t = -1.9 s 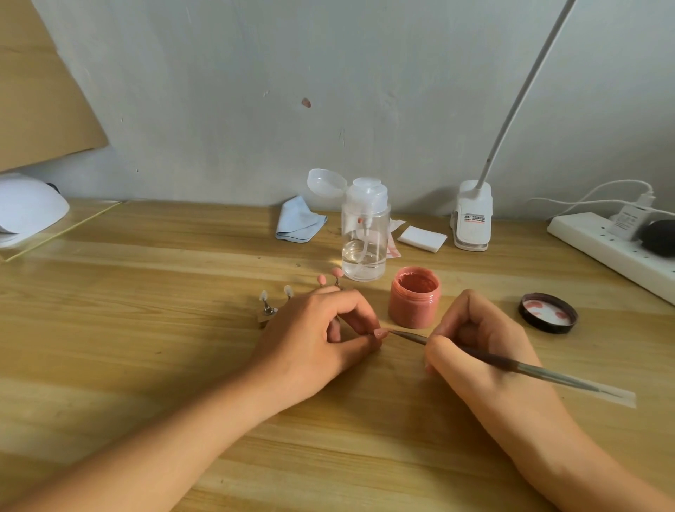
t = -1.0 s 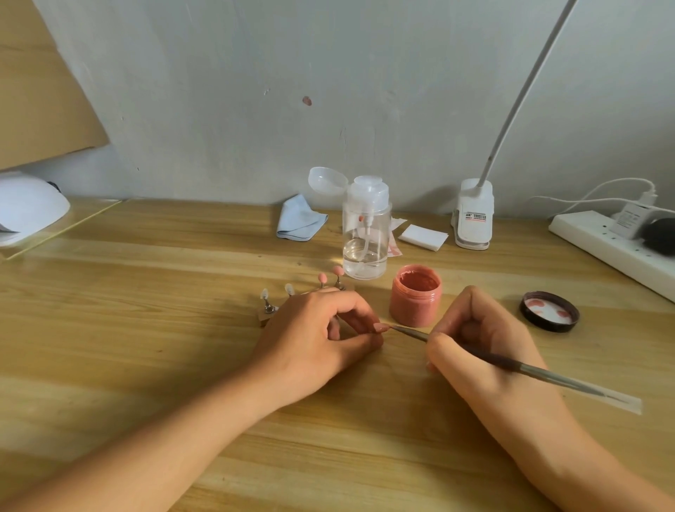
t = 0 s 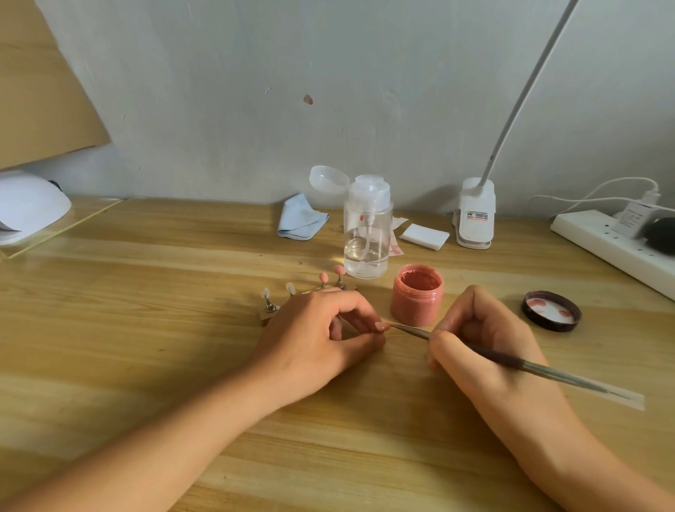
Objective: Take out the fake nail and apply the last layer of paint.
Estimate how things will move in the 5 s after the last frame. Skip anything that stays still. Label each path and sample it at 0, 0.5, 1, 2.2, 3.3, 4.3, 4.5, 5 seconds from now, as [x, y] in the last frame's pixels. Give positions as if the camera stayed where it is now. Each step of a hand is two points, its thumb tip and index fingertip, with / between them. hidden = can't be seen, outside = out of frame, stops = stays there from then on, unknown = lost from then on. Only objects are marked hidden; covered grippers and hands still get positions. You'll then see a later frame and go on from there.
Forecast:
right hand: [422, 330]/[442, 338] [427, 333]/[441, 338] [425, 338]/[441, 339] [438, 336]/[446, 337] [423, 338]/[435, 333] [429, 350]/[439, 341] [415, 342]/[438, 342] [427, 350]/[439, 343]

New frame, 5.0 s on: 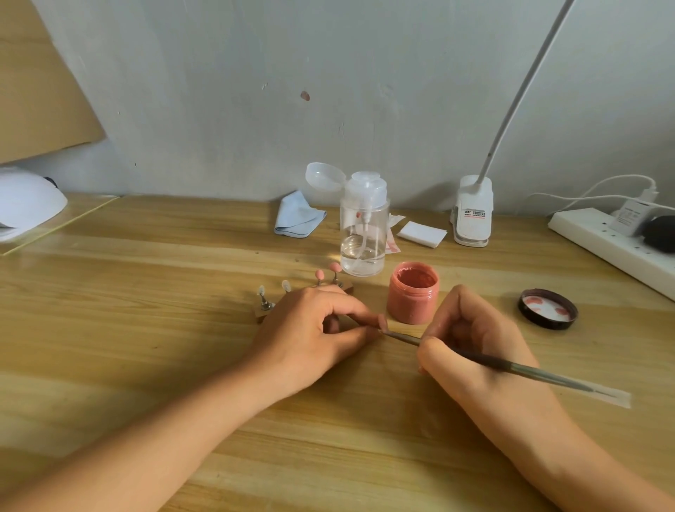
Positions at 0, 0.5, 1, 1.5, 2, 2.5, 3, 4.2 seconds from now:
thin nail brush: [505, 366] [536, 352] [524, 349] [522, 350] [511, 344] [504, 292] [475, 271] [486, 352]
fake nail on metal peg: [382, 323] [295, 229] [300, 282] stops
fake nail on metal peg: [287, 286] [287, 286] [287, 286] [287, 286] [285, 288] [284, 290] [347, 310] [368, 324]
left hand: [380, 332]/[383, 324] [305, 245]/[305, 237] [308, 281]/[311, 275] [314, 292]/[308, 285] [300, 304]/[292, 291] [296, 300]/[291, 287] [349, 325]/[350, 316] [373, 337]/[367, 335]
right hand: [422, 348]/[434, 341] [440, 316]/[465, 327] [427, 321]/[452, 330] [434, 323]/[448, 332] [451, 297]/[461, 294] [458, 291]/[448, 283] [433, 274]/[443, 279] [410, 328]/[418, 337]

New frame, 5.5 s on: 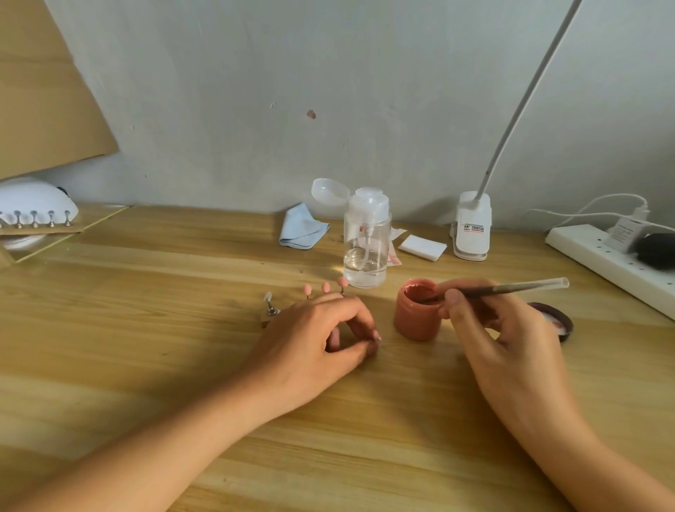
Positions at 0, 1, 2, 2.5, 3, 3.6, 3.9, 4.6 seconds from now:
thin nail brush: [489, 290] [486, 365] [481, 362] [482, 360] [478, 371] [489, 373] [486, 371] [481, 366]
right hand: [449, 294]/[439, 293] [415, 346]/[424, 348] [413, 335]/[422, 341] [416, 338]/[424, 344] [412, 353]/[415, 341] [403, 353]/[420, 347] [415, 360]/[419, 349] [410, 344]/[417, 339]

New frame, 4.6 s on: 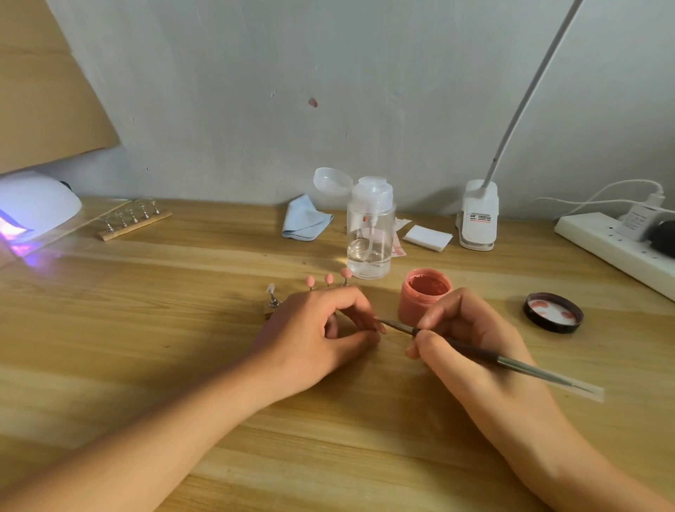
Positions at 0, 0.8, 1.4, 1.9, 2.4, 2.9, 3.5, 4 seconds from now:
thin nail brush: [488, 357] [495, 363] [505, 362] [510, 360] [541, 351] [530, 348] [525, 347] [509, 344]
fake nail on metal peg: [380, 327] [379, 328] [379, 326] [377, 324] [374, 319] [272, 251] [290, 295] [289, 287]
left hand: [380, 338]/[381, 334] [380, 337]/[379, 335] [380, 338]/[380, 334] [380, 336]/[380, 333] [375, 330]/[377, 324] [284, 257]/[282, 249] [303, 300]/[297, 289] [285, 311]/[273, 301]
right hand: [415, 335]/[423, 330] [410, 341]/[421, 335] [426, 352]/[429, 340] [431, 347]/[435, 340] [456, 321]/[462, 323] [447, 323]/[451, 329] [443, 324]/[451, 330] [440, 306]/[445, 300]

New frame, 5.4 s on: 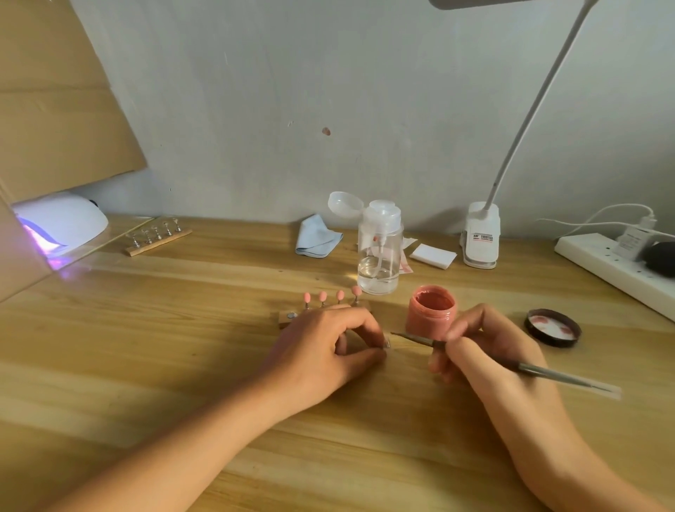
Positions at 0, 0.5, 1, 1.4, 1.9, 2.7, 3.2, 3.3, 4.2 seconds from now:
thin nail brush: [506, 364] [493, 368] [510, 354] [492, 356] [490, 356] [500, 367] [502, 367] [507, 366] [490, 374]
right hand: [443, 347]/[445, 350] [423, 347]/[438, 355] [450, 331]/[455, 339] [435, 335]/[439, 345] [436, 334]/[438, 344] [437, 352]/[449, 359] [440, 351]/[452, 361] [442, 348]/[456, 357] [425, 353]/[434, 357]

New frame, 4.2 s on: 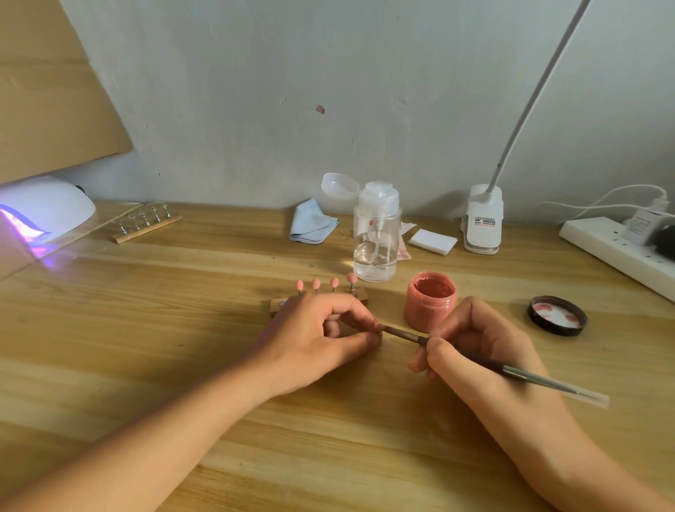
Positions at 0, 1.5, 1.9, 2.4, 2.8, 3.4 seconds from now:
thin nail brush: [493, 365] [498, 295] [498, 326] [489, 325] [536, 330] [526, 351]
fake nail on metal peg: [378, 328] [378, 326] [378, 324] [377, 327] [333, 277] [284, 297]
left hand: [380, 332]/[376, 326] [375, 329]/[380, 323] [372, 328]/[378, 327] [375, 330]/[378, 328] [330, 278]/[334, 269] [283, 305]/[289, 294]
right hand: [423, 343]/[433, 347] [454, 293]/[440, 291] [435, 326]/[441, 321] [434, 327]/[440, 331] [470, 299]/[464, 284] [475, 315]/[437, 302]

